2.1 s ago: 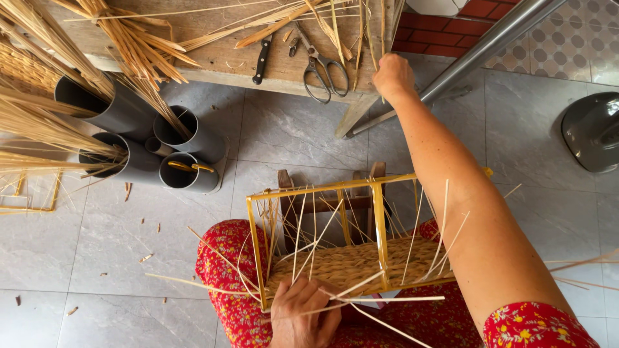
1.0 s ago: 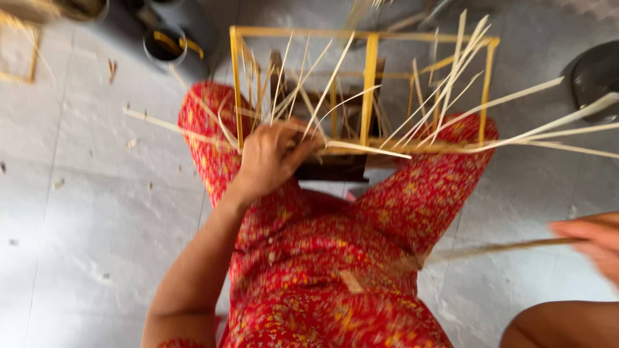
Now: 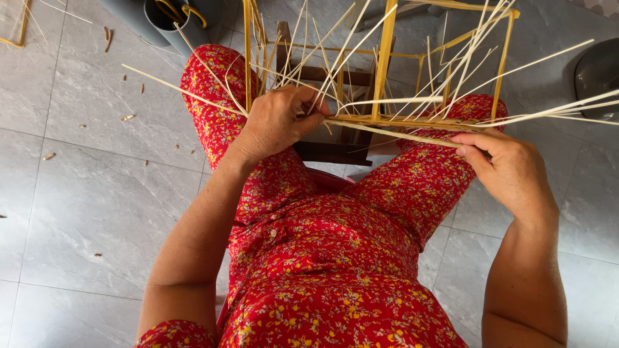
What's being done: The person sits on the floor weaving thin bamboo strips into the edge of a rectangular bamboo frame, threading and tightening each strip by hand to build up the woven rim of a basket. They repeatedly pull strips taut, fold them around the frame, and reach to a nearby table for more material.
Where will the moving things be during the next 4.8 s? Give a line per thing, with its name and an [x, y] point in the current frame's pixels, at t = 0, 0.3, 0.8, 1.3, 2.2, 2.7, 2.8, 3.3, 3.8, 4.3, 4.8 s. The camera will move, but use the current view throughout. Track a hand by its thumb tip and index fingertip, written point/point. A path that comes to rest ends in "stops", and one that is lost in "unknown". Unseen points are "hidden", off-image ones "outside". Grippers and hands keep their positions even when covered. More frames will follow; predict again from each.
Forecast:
flat tan weaving strip: [399, 135] [399, 135] [397, 130] [400, 132] [371, 146] [441, 84] [409, 143] [346, 49] [363, 38] [367, 44] [403, 52]
right hand: [459, 149]/[456, 137] [458, 144]/[460, 127] [329, 128]/[335, 117] [331, 124]/[342, 111] [329, 99]/[327, 86] [344, 109]/[337, 111] [342, 110]/[341, 120] [357, 109]/[349, 57] [336, 95]/[335, 95] [339, 91]/[341, 81] [377, 69]/[385, 59]

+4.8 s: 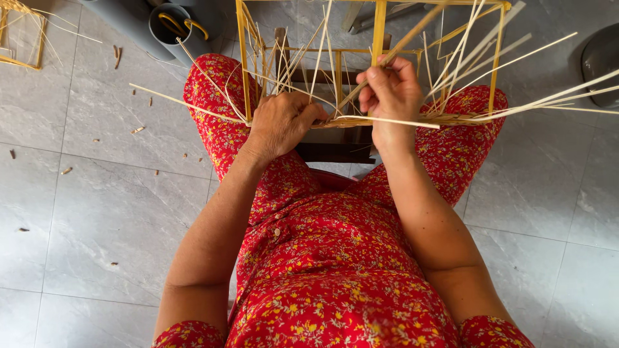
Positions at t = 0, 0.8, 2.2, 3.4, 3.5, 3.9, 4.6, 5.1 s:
flat tan weaving strip: [397, 50] [356, 31] [331, 62] [323, 83] [325, 78] [356, 195] [372, 179] [344, 163]
left hand: [319, 107]/[321, 117] [326, 122]/[319, 116] [321, 120]/[314, 112] [320, 112]/[314, 110] [319, 110]/[313, 107] [322, 114]/[314, 112] [321, 120]/[322, 114] [328, 111]/[317, 106]
right hand: [373, 69]/[380, 58] [361, 6]/[358, 12] [321, 83]/[323, 78] [330, 133]/[335, 125] [323, 127]/[328, 121] [394, 231]/[385, 228] [375, 162]/[373, 176] [362, 101]/[350, 89]

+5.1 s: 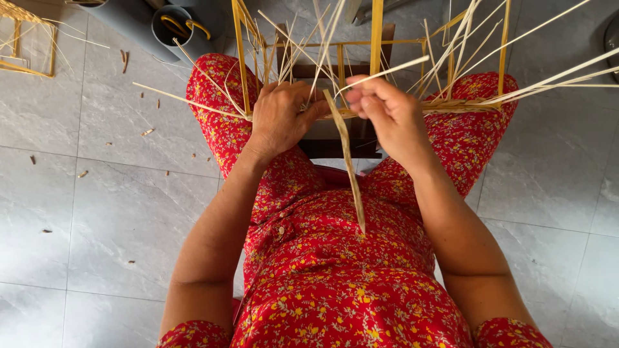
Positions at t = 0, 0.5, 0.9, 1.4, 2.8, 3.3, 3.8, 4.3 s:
flat tan weaving strip: [348, 159] [292, 142] [352, 41] [377, 22] [335, 54] [338, 88] [337, 177] [376, 180]
left hand: [330, 107]/[319, 103] [326, 88]/[316, 90] [312, 123]/[299, 113] [333, 119]/[327, 105] [334, 116]/[324, 96] [322, 106]/[319, 103] [324, 104]/[317, 85] [327, 104]/[332, 97]
right hand: [364, 96]/[351, 84] [334, 87]/[323, 76] [359, 19]/[352, 13] [386, 0]/outside [338, 48]/[335, 64] [354, 106]/[354, 96] [372, 212]/[361, 199] [360, 154]/[353, 164]

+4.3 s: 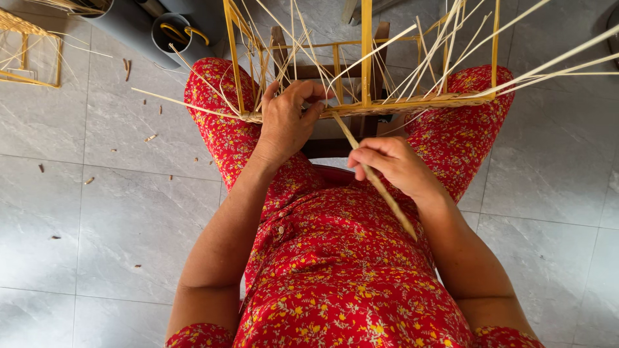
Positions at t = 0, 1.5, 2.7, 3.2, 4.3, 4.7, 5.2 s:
flat tan weaving strip: [373, 177] [339, 44] [340, 49] [336, 56] [332, 174] [343, 175] [351, 174]
left hand: [322, 103]/[327, 96] [335, 87]/[331, 96] [331, 117]/[325, 106] [329, 116]/[317, 95] [330, 105]/[319, 105] [330, 105]/[318, 103] [337, 115]/[332, 107]
right hand: [357, 152]/[351, 162] [343, 69]/[330, 57] [343, 47]/[334, 51] [335, 58]/[330, 62] [365, 180]/[355, 187] [344, 140]/[337, 151] [358, 132]/[350, 138]

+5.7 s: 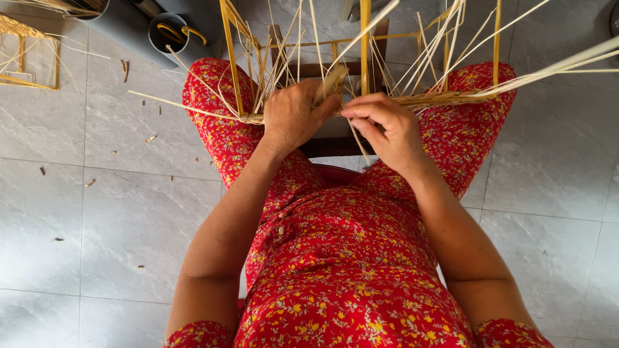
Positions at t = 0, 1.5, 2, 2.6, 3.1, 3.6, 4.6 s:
flat tan weaving strip: [332, 82] [342, 50] [337, 61] [340, 53] [345, 78] [348, 162] [401, 147]
left hand: [337, 100]/[322, 97] [332, 115]/[326, 105] [334, 117]/[325, 105] [331, 116]/[316, 99] [336, 107]/[330, 103] [335, 107]/[327, 102] [342, 124]/[339, 105]
right hand: [353, 115]/[349, 109] [349, 32]/[347, 28] [340, 51]/[334, 64] [338, 54]/[334, 61] [361, 93]/[358, 94] [356, 180]/[356, 194] [405, 138]/[400, 163]

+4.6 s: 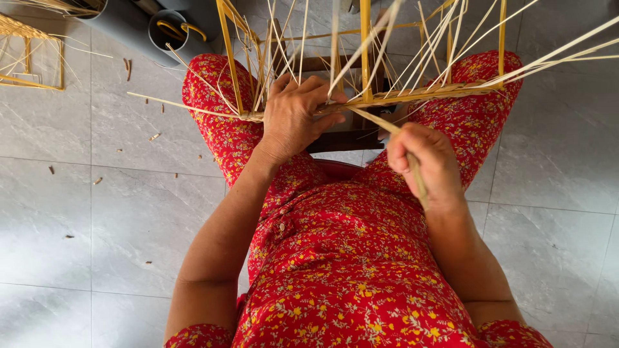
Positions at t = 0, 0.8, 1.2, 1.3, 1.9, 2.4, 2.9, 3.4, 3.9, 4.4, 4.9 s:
flat tan weaving strip: [401, 140] [340, 72] [336, 51] [338, 56] [342, 32] [315, 34] [361, 42] [356, 61] [345, 85] [352, 79] [401, 145]
left hand: [342, 118]/[339, 99] [345, 93]/[335, 97] [347, 91]/[338, 93] [348, 92]/[339, 92] [340, 86]/[336, 91] [342, 87]/[341, 89] [348, 129]/[339, 105] [347, 105]/[340, 99] [342, 103]/[334, 88] [342, 97]/[334, 96] [348, 101]/[351, 92]
right hand: [406, 131]/[401, 157] [355, 115]/[358, 110] [351, 65]/[337, 53] [355, 45]/[343, 38] [348, 46]/[361, 28] [340, 53]/[328, 50] [382, 13]/[379, 4] [356, 48]/[350, 49] [348, 73]/[340, 66] [351, 111]/[347, 120] [447, 182]/[446, 201]

